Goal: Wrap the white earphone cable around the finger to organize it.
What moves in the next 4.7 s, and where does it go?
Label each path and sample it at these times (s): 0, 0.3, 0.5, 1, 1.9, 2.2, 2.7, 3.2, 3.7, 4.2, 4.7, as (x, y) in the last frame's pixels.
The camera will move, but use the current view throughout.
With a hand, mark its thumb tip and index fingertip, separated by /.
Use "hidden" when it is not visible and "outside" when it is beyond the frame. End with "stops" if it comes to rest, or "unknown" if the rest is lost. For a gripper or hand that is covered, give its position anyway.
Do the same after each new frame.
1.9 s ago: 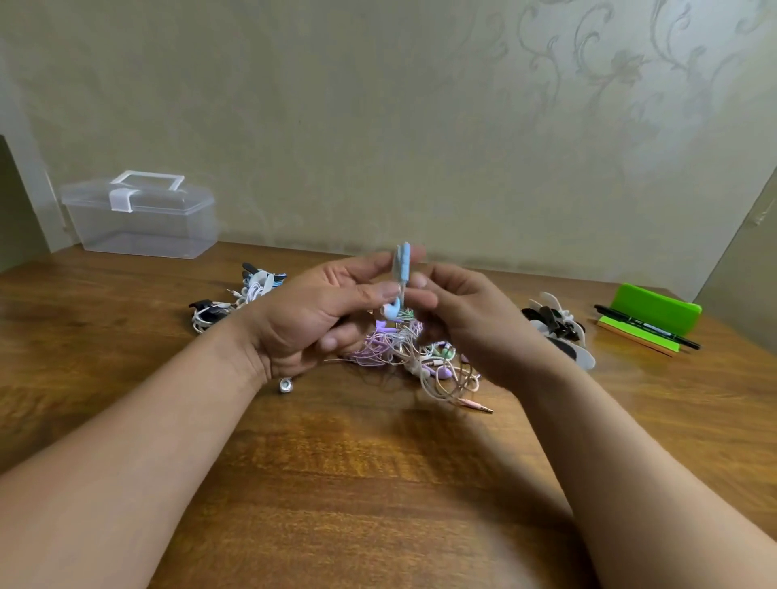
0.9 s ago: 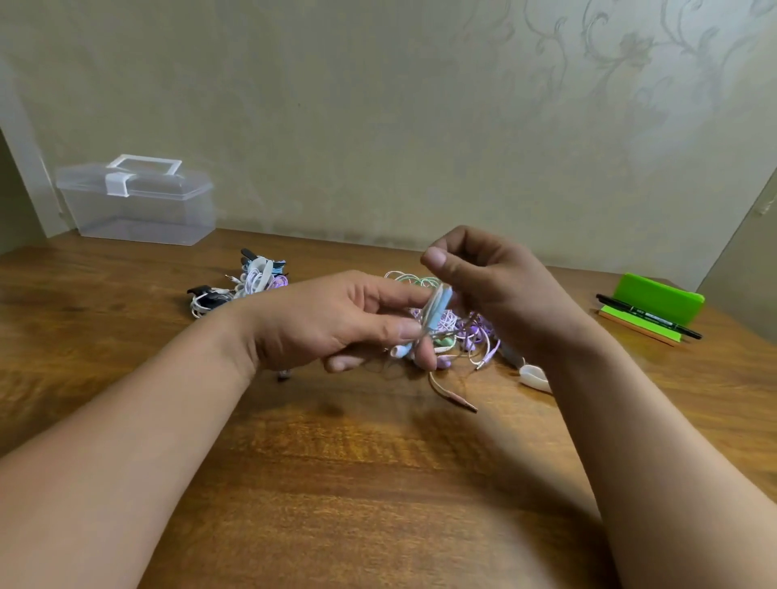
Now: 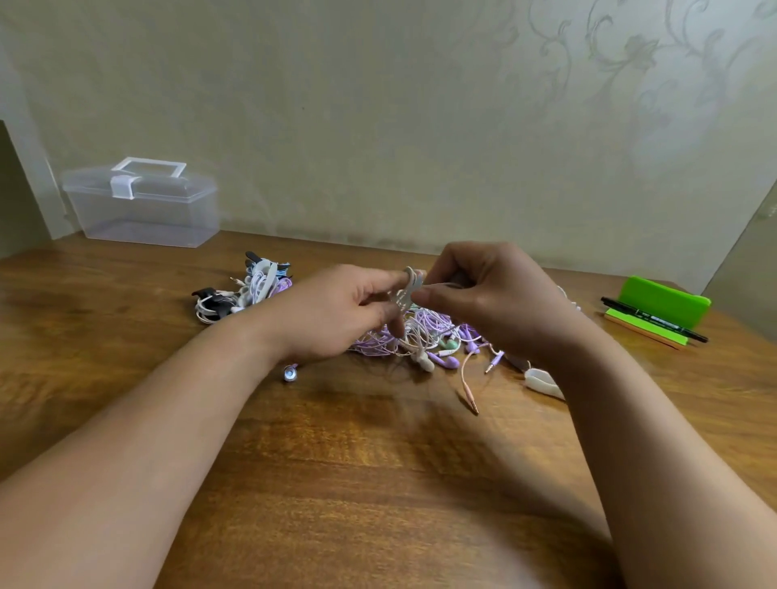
white earphones with blue remote: (409, 290) (412, 321) (418, 317) (376, 244) (429, 351) (444, 298) (375, 234) (428, 333) (385, 234) (400, 255) (409, 270)
left hand: (398, 310)/(427, 291) (396, 329)/(433, 327) (395, 331)/(448, 316) (366, 256)/(385, 218) (411, 361)/(445, 366) (422, 317)/(473, 288) (372, 245)/(386, 209) (416, 338)/(440, 345) (378, 248)/(399, 210) (392, 278)/(417, 240) (397, 298)/(423, 293)
right hand: (413, 294)/(432, 297) (431, 292)/(435, 298) (436, 277)/(443, 293) (389, 299)/(396, 331) (464, 230)/(450, 247) (435, 254)/(432, 269) (399, 282)/(388, 308) (438, 262)/(431, 254) (400, 282)/(379, 285) (405, 287)/(409, 287) (399, 283)/(424, 257)

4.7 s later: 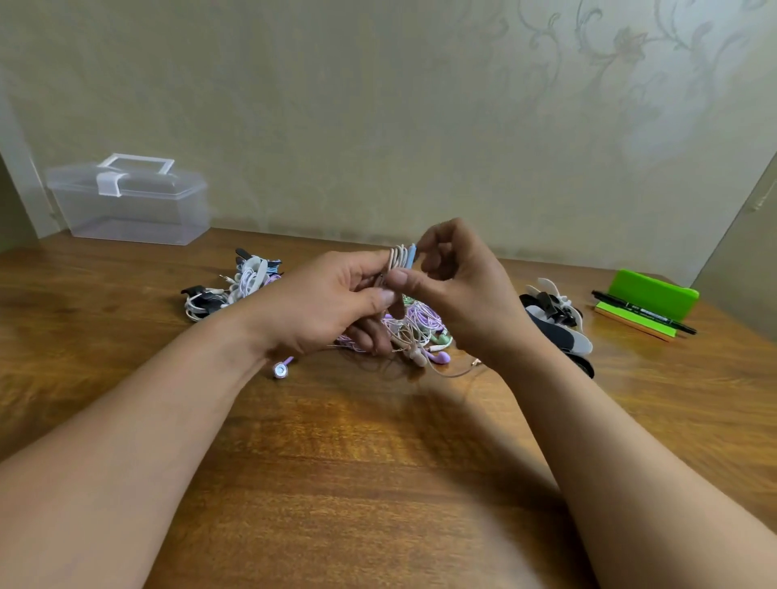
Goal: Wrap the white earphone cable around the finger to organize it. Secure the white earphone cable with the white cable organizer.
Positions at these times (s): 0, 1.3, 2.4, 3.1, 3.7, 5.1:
white earphones with blue remote: (399, 265) (407, 304) (395, 272) (403, 285) (422, 301) (419, 286)
white cable organizer: (524, 378) (524, 378) (427, 282) (447, 312) (446, 320) (445, 295)
left hand: (388, 293)/(414, 288) (397, 288)/(395, 307) (376, 262)/(376, 279) (384, 275)/(385, 296) (412, 299)/(407, 321) (425, 287)/(435, 308)
right hand: (389, 277)/(414, 252) (519, 284)/(516, 302) (434, 262)/(434, 277) (426, 287)/(436, 319) (441, 265)/(404, 288) (414, 321)/(418, 265)

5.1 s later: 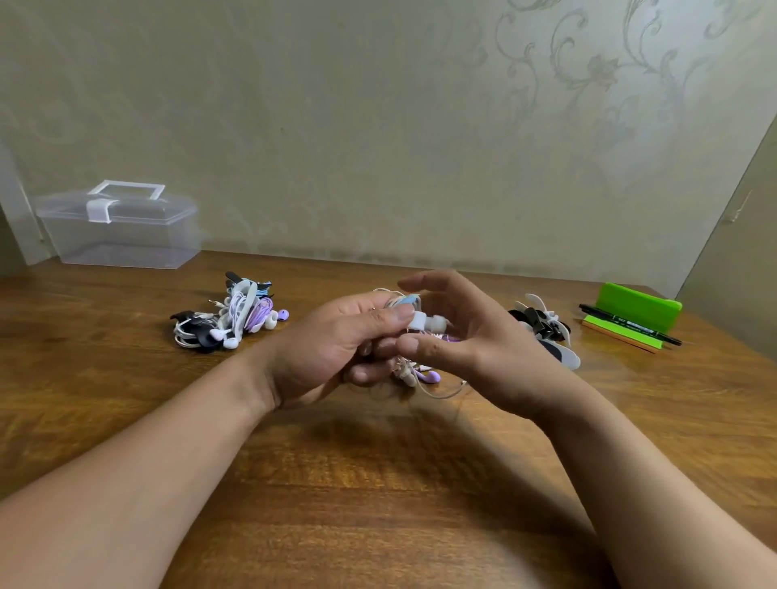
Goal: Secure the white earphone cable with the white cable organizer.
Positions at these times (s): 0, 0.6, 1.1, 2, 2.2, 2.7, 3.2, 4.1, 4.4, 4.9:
white earphones with blue remote: (404, 308) (403, 308) (401, 319) (405, 330) (403, 335) (408, 328) (413, 330) (398, 313) (394, 313) (384, 322)
white cable organizer: (425, 322) (434, 306) (424, 303) (418, 315) (419, 319) (422, 309) (426, 315) (405, 303) (415, 307) (404, 303)
left hand: (410, 310)/(421, 330) (406, 308)/(409, 317) (392, 308)/(406, 320) (409, 325)/(421, 323) (407, 326)/(435, 329) (399, 322)/(430, 323) (401, 325)/(431, 328) (387, 287)/(423, 306) (409, 296)/(430, 313) (401, 290)/(422, 307)
right hand: (400, 344)/(403, 288) (418, 314)/(427, 316) (412, 310)/(422, 307) (419, 325)/(428, 320) (418, 330)/(429, 324) (435, 324)/(427, 316) (428, 331)/(436, 320) (441, 305)/(424, 296) (426, 308)/(434, 292) (400, 331)/(395, 320)

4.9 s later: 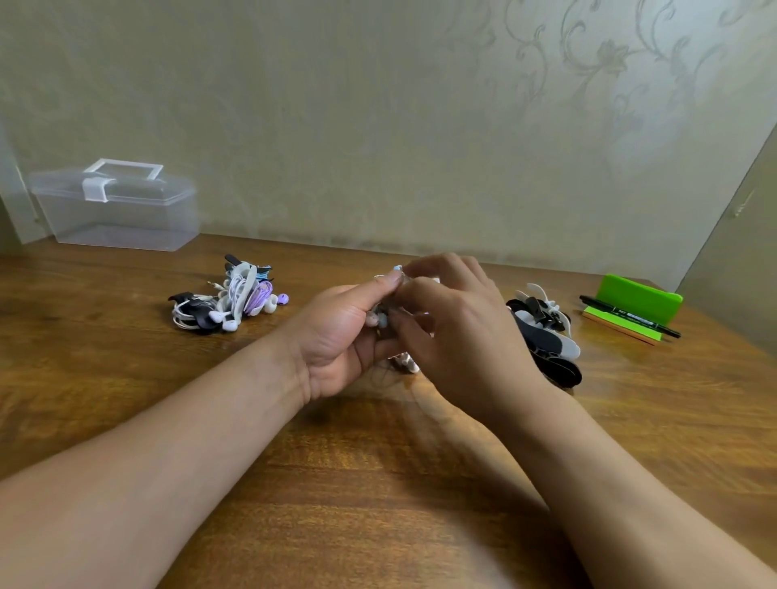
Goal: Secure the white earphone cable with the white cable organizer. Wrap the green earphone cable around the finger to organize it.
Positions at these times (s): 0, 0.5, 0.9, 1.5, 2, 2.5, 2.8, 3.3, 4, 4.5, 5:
white earphones with blue remote: (386, 306) (387, 302) (393, 304) (396, 305) (408, 309) (408, 314) (412, 315) (361, 298) (253, 250) (234, 273) (234, 273)
white cable organizer: (408, 287) (397, 283) (405, 284) (403, 300) (400, 309) (416, 320) (406, 314) (384, 285) (259, 240) (241, 266) (241, 266)
left hand: (404, 274)/(425, 292) (399, 274)/(422, 284) (402, 279)/(427, 293) (397, 294)/(410, 309) (419, 326)/(425, 325) (409, 339)/(412, 334) (420, 330)/(421, 330) (377, 277)/(387, 293) (146, 219)/(169, 208) (211, 253)/(231, 240) (320, 245)/(336, 233)
right hand: (402, 315)/(398, 304) (401, 310)/(402, 303) (402, 312)/(408, 307) (415, 303)/(419, 305) (424, 303)/(430, 308) (425, 301)/(432, 312) (423, 305)/(430, 304) (383, 298)/(388, 289) (270, 257)/(279, 256) (266, 264)/(271, 257) (415, 258)/(410, 262)

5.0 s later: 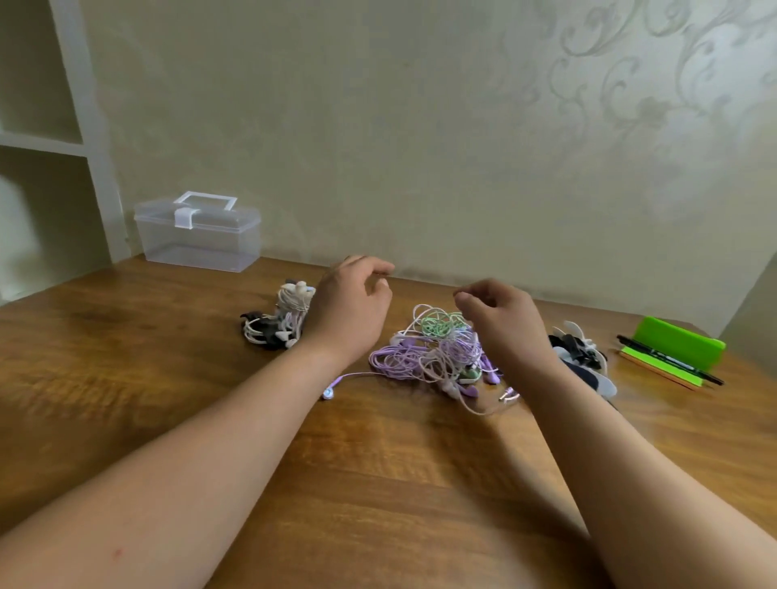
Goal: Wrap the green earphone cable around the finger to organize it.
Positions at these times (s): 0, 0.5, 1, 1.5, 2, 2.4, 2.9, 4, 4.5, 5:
green earphones: (438, 324) (438, 324) (438, 324) (438, 324) (438, 324) (438, 324) (438, 324) (439, 334) (477, 283) (449, 280)
plain white earphones: (448, 366) (448, 366) (448, 366) (448, 366) (488, 324) (464, 333) (504, 319) (469, 436) stops
tangled purple earphones: (437, 353) (437, 353) (437, 353) (437, 353) (481, 359) (488, 364) (488, 363) (474, 362) stops
left hand: (378, 279)/(392, 268) (417, 326)/(430, 323) (404, 329)/(420, 326) (415, 321)/(424, 332) (420, 350)/(431, 348) (458, 353)/(460, 348) (455, 356)/(453, 310) (426, 337)/(430, 332) (446, 311)/(425, 321) (441, 298)/(451, 305)
right hand: (462, 294)/(457, 297) (542, 298)/(528, 314) (483, 329)/(473, 323) (428, 377)/(462, 380) (500, 305)/(498, 319) (475, 304)/(468, 323) (502, 289)/(498, 302) (452, 332)/(452, 333) (508, 270)/(501, 271) (497, 280)/(484, 285)

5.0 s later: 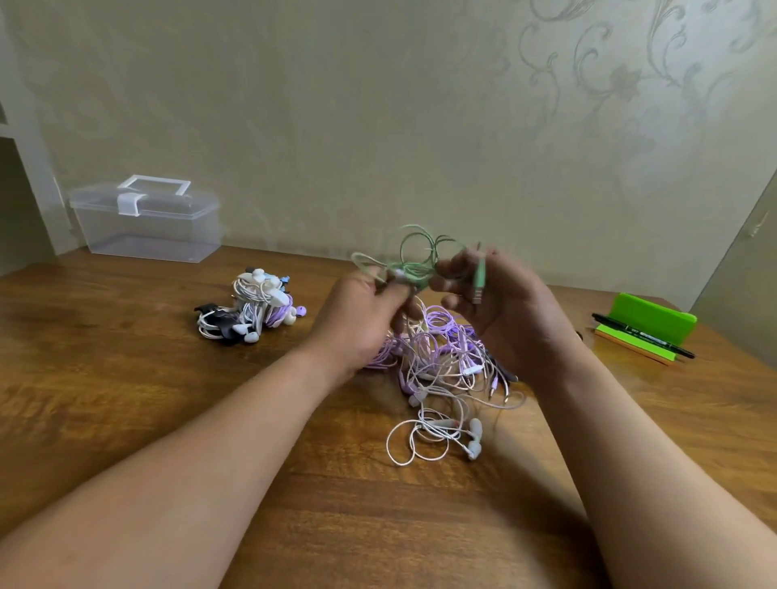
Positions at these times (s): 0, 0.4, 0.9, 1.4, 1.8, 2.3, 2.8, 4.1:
green earphones: (415, 261) (389, 260) (379, 269) (388, 294) (394, 296) (389, 290) (381, 281) (402, 268)
plain white earphones: (436, 432) (436, 432) (436, 432) (436, 432) (436, 432) (436, 432) (463, 399) (454, 420)
tangled purple earphones: (433, 346) (433, 346) (411, 355) (420, 353) (422, 347) (384, 353) stops
left hand: (408, 282)/(419, 288) (411, 269)/(409, 279) (391, 270)/(404, 284) (393, 301)/(392, 312) (410, 305)/(412, 316) (402, 299)/(400, 324) (394, 282)/(399, 298) (390, 274)/(399, 283)
right hand: (465, 259)/(451, 265) (411, 306)/(399, 290) (406, 314)/(402, 315) (429, 322)/(420, 318) (443, 306)/(438, 310) (406, 375)/(400, 362) (419, 335)/(416, 329) (459, 259)/(446, 281)

